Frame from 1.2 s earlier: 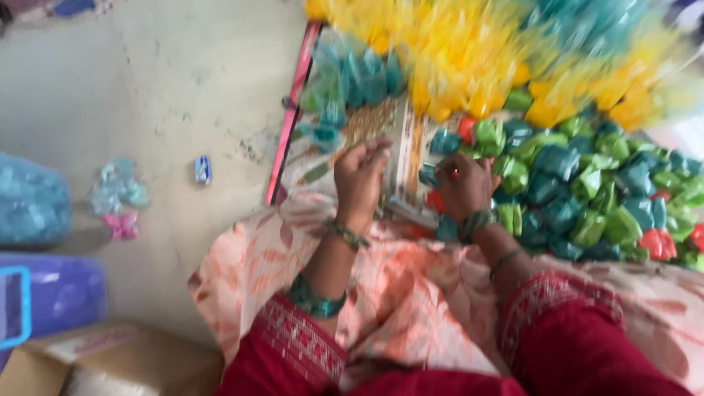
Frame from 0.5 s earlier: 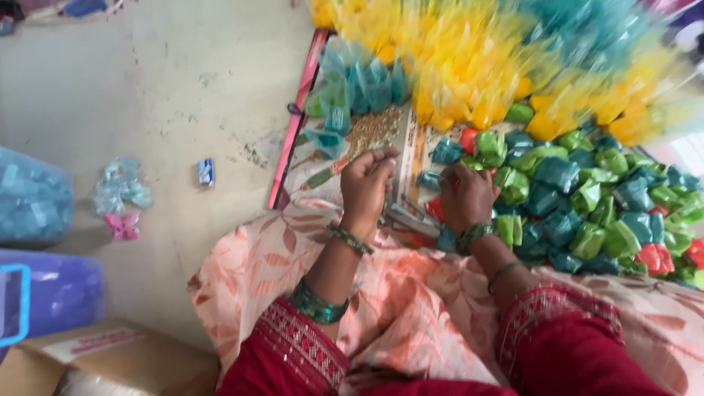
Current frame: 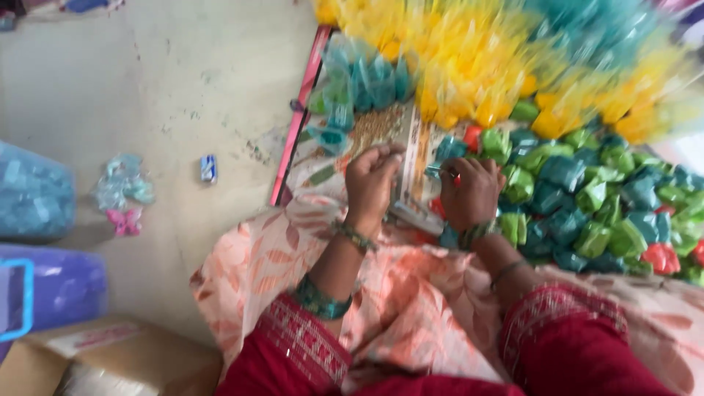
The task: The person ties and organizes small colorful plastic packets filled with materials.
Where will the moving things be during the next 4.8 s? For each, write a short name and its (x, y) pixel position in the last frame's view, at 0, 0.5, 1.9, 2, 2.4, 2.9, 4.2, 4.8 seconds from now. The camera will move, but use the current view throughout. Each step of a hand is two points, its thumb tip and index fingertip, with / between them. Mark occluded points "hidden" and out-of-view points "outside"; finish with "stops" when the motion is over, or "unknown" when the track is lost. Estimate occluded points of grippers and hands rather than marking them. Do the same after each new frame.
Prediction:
small teal plastic packet: (435, 174) (430, 184) (474, 210) (471, 203) (465, 199) (461, 201) (470, 196) (464, 197)
left hand: (395, 161)/(399, 153) (398, 159)/(403, 152) (451, 177)/(460, 176) (454, 172)/(465, 177) (462, 179)/(468, 171) (456, 175)/(461, 176) (461, 176)/(467, 176) (449, 174)/(454, 181)
right hand: (444, 177)/(445, 172) (442, 182)/(446, 178) (497, 195)/(487, 179) (498, 194)/(488, 179) (496, 190)/(485, 169) (489, 177)/(484, 166) (494, 181)/(495, 172) (498, 189)/(490, 178)

